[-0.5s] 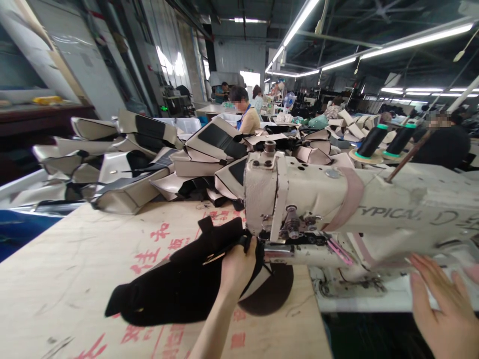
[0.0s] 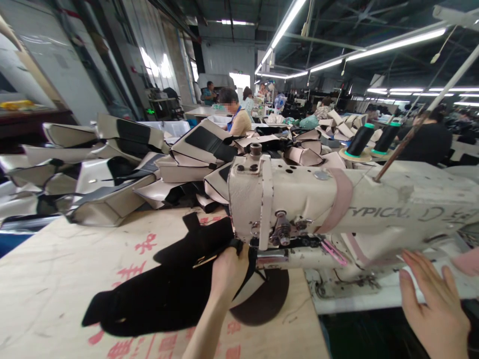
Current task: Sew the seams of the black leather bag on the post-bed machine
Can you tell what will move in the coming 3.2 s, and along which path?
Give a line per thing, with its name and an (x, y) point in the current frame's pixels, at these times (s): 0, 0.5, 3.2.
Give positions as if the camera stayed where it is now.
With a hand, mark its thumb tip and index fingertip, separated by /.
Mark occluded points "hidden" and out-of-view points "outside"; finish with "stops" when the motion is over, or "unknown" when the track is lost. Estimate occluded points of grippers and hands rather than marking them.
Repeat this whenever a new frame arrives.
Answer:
black and beige leather bag: (166, 284) (175, 268) (62, 347)
left hand: (246, 246)/(246, 256) (241, 244)/(245, 243) (164, 316)/(178, 293)
right hand: (403, 281)/(403, 259) (400, 279)/(404, 258) (282, 323)/(275, 289)

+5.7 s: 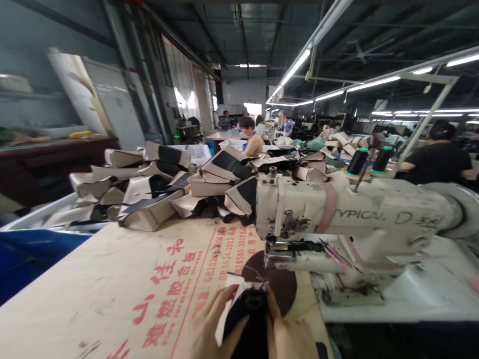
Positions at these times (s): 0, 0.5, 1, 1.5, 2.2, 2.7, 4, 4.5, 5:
black and beige leather bag: (247, 324) (261, 318) (265, 318) (260, 324) (268, 336) (267, 325) (252, 295) (243, 290) (226, 292)
left hand: (241, 309)/(241, 282) (252, 287)/(262, 276) (260, 284)/(257, 297) (266, 281)/(253, 291) (251, 306)/(269, 286) (241, 308)/(268, 286) (258, 244)/(257, 247) unknown
right hand: (275, 324)/(269, 288) (274, 289)/(263, 277) (273, 301)/(276, 314) (276, 298)/(266, 287) (281, 297)/(272, 295) (279, 291)/(268, 283) (269, 261)/(262, 268) (267, 256)/(261, 261) (267, 256)/(260, 260)

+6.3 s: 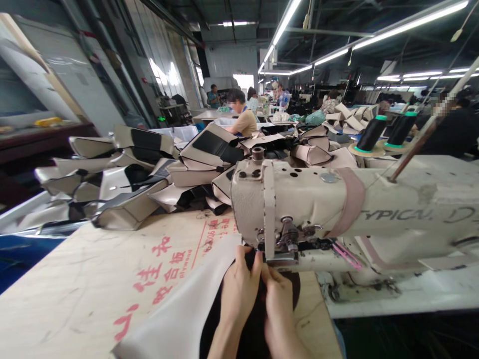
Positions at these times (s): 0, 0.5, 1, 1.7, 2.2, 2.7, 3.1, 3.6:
black and beige leather bag: (206, 314) (208, 315) (208, 319) (208, 319) (208, 318) (211, 318) (213, 311) (215, 299)
left hand: (258, 254)/(253, 251) (259, 254)/(255, 252) (259, 253)/(256, 255) (257, 251)/(255, 253) (258, 250)/(255, 251) (259, 253)/(256, 255) (258, 249)/(255, 252) (254, 242)/(254, 244)
right hand: (262, 262)/(254, 265) (265, 263)/(257, 268) (265, 262)/(259, 270) (337, 276)/(332, 268) (440, 280)/(443, 257) (441, 284)/(444, 264) (435, 278)/(443, 257) (434, 280)/(443, 258)

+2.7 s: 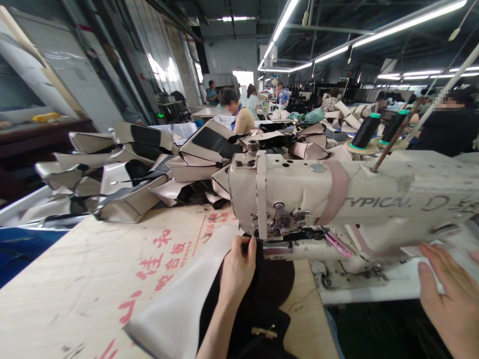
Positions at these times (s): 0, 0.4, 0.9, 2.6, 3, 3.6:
black and beige leather bag: (208, 301) (210, 296) (212, 286) (227, 286) (193, 333) (183, 349)
left hand: (254, 243)/(251, 246) (253, 240)/(250, 243) (249, 234)/(250, 236) (254, 250)/(255, 234) (199, 312)/(188, 307) (196, 325)/(188, 319)

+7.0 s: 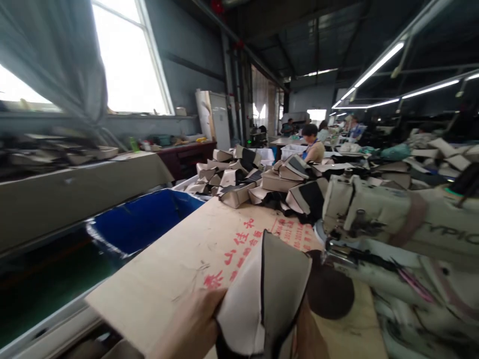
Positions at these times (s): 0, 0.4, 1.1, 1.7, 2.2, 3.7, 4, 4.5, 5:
black and beige leather bag: (262, 297) (295, 285) (305, 284) (308, 291) (311, 293) (314, 290) stops
left hand: (212, 326)/(229, 327) (280, 256)/(275, 266) (305, 253)/(318, 259) (302, 255)/(309, 257) (307, 262)/(310, 253) (318, 249)/(321, 248) (306, 258)/(326, 251) (314, 259)/(329, 263) (320, 254)/(321, 256)
right hand: (289, 331)/(305, 274) (327, 275)/(316, 263) (326, 260)/(317, 254) (328, 261)/(319, 252) (328, 259)/(318, 250) (328, 265)/(325, 268) (330, 265)/(328, 271) (333, 263)/(330, 257) (339, 262)/(328, 257)

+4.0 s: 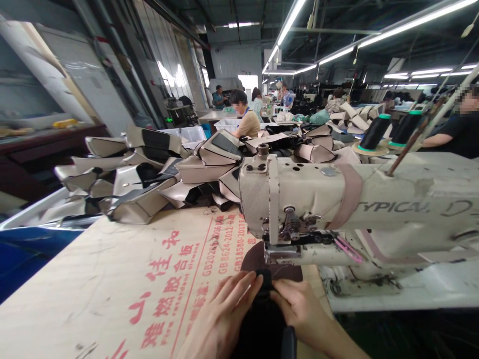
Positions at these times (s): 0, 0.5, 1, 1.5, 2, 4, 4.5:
black and beige leather bag: (262, 324) (265, 321) (263, 324) (266, 322) (266, 321) (203, 320) (198, 308)
left hand: (238, 303)/(263, 281) (250, 300)/(271, 293) (257, 287)/(260, 287) (260, 285)/(267, 275) (262, 282)/(269, 281) (271, 254)/(252, 249) (263, 246)/(258, 244)
right hand: (273, 295)/(272, 304) (276, 291)/(270, 284) (282, 287)/(269, 286) (282, 286)/(272, 286) (281, 282)/(274, 288) unknown

